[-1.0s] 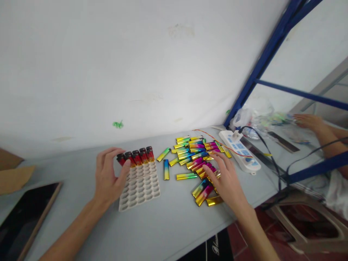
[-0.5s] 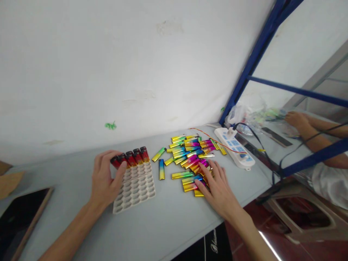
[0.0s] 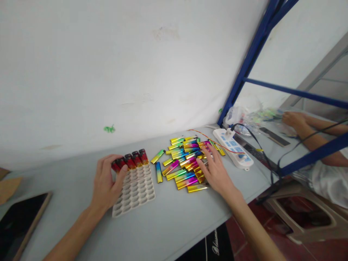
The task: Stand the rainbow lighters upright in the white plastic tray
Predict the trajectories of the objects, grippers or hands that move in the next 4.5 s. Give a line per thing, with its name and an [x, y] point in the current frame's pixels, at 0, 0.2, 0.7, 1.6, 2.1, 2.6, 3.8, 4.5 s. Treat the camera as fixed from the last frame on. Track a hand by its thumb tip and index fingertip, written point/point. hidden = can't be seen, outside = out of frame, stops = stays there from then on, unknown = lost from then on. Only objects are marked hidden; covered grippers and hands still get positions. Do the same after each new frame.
right hand: [199, 162]/[200, 147] [196, 158]/[198, 145] [206, 159]/[204, 151] [194, 152]/[191, 148] [196, 146]/[192, 141] [191, 142]/[188, 143] [194, 144]/[193, 149] [201, 140]/[199, 143]

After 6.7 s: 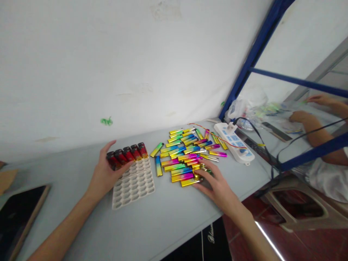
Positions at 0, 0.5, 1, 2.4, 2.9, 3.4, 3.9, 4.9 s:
silver and gold lighter: [191, 181] [179, 181] [177, 184] [182, 198] stops
pink and gold lighter: hidden hidden hidden hidden [202, 142] [193, 137] [140, 170] [125, 162]
magenta and gold lighter: [183, 177] [171, 176] [170, 178] [172, 189] stops
right hand: [195, 184]/[194, 171] [180, 186]/[180, 171] [174, 172]/[175, 155] [170, 158]/[174, 147] [207, 143]/[201, 139] [194, 140]/[189, 138] [141, 160]/[142, 158] [163, 148]/[163, 151]

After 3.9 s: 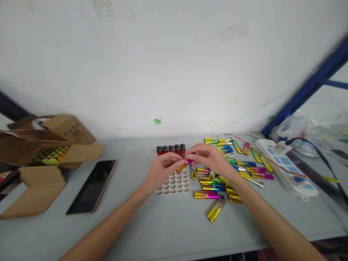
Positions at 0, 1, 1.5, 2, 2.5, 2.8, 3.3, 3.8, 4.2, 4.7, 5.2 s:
silver and gold lighter: [216, 209] [216, 209] [216, 209] [216, 209] [216, 209] [216, 209] [216, 209] [217, 202] [218, 194] [219, 193] [220, 198]
pink and gold lighter: [183, 166] [172, 157] [167, 159] [206, 171] [207, 160] [205, 157] [201, 161] stops
magenta and gold lighter: [207, 195] [207, 195] [207, 195] [207, 195] [207, 195] [207, 195] [207, 195] [211, 195] [211, 193] [211, 191] [210, 189]
left hand: [186, 163]/[183, 161] [177, 156]/[179, 156] [170, 149]/[171, 163] [207, 173]/[211, 169] [210, 162]/[211, 160] [210, 160]/[210, 155] [207, 175]/[211, 167] [213, 204]/[217, 188] [214, 199]/[217, 188] [215, 196]/[216, 187] [201, 185]/[204, 183]
right hand: [188, 158]/[186, 157] [204, 152]/[202, 155] [205, 153]/[202, 156] [240, 140]/[235, 143] [239, 177]/[233, 165] [254, 177]/[248, 167] [254, 182]/[249, 171] [224, 185]/[222, 174] [232, 178]/[229, 171] [232, 176]/[229, 170] [224, 179]/[223, 175]

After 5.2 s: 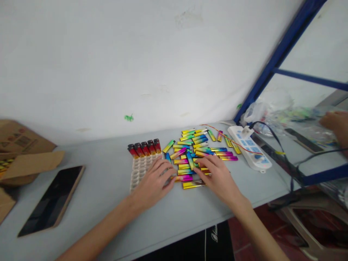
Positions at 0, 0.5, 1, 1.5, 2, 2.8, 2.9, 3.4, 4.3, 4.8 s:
silver and gold lighter: [193, 185] [196, 184] [201, 183] [152, 163] [141, 162] [126, 152] [129, 152] [133, 156] stops
left hand: [175, 176]/[179, 174] [190, 183]/[191, 179] [198, 186]/[199, 182] [154, 152]/[160, 161] [144, 153]/[142, 168] [127, 148]/[127, 145] [129, 152]/[128, 148] [133, 157]/[133, 154] [131, 151]/[118, 157] [131, 147]/[133, 138]
right hand: [197, 167]/[196, 163] [215, 184]/[211, 178] [225, 180]/[221, 174] [185, 159]/[179, 156] [171, 150]/[166, 149] [165, 161]/[159, 160] [165, 161]/[160, 161] [178, 147]/[172, 147] [193, 143]/[191, 143] [194, 141]/[193, 141]

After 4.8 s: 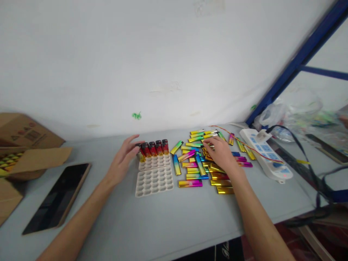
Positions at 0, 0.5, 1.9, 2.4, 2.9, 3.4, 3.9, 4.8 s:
silver and gold lighter: [226, 191] [226, 191] [226, 191] [226, 191] [220, 187] [165, 171] [154, 161] [146, 160]
left hand: [139, 147]/[141, 137] [136, 144]/[145, 148] [158, 155]/[141, 137] [156, 156]/[146, 137] [144, 158]/[139, 145] [174, 176]/[173, 182] [161, 157]/[156, 172] [150, 152]/[151, 152]
right hand: [204, 144]/[202, 144] [203, 144]/[201, 145] [236, 179]/[237, 168] [241, 183]/[243, 175] [231, 192]/[227, 188] [171, 169]/[176, 166] [191, 148]/[190, 148] [191, 149]/[188, 145]

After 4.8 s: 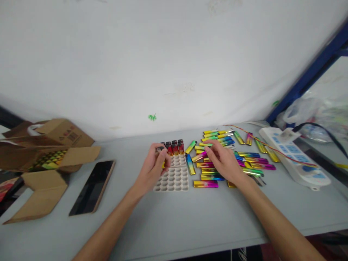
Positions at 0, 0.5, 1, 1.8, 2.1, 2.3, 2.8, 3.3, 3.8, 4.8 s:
silver and gold lighter: [163, 158] [158, 153] [151, 142] [162, 153] [161, 153] [159, 154] [162, 154] stops
silver and gold lighter: hidden hidden hidden hidden [238, 184] [238, 184] [240, 184] [231, 185] [181, 170] [166, 166]
left hand: [166, 151]/[167, 151] [162, 149]/[159, 145] [151, 143]/[145, 134] [163, 156]/[165, 150] [164, 154]/[165, 150] [163, 154]/[163, 149] [165, 155]/[165, 149] [187, 171]/[190, 172] [193, 172]/[194, 172] [170, 155]/[169, 171]
right hand: [206, 149]/[202, 145] [205, 149]/[202, 146] [206, 150]/[202, 144] [208, 149]/[204, 143] [215, 143]/[212, 138] [220, 139]/[217, 136] [250, 180]/[248, 174] [244, 185]/[239, 181] [196, 150]/[199, 150] [207, 145]/[208, 149]

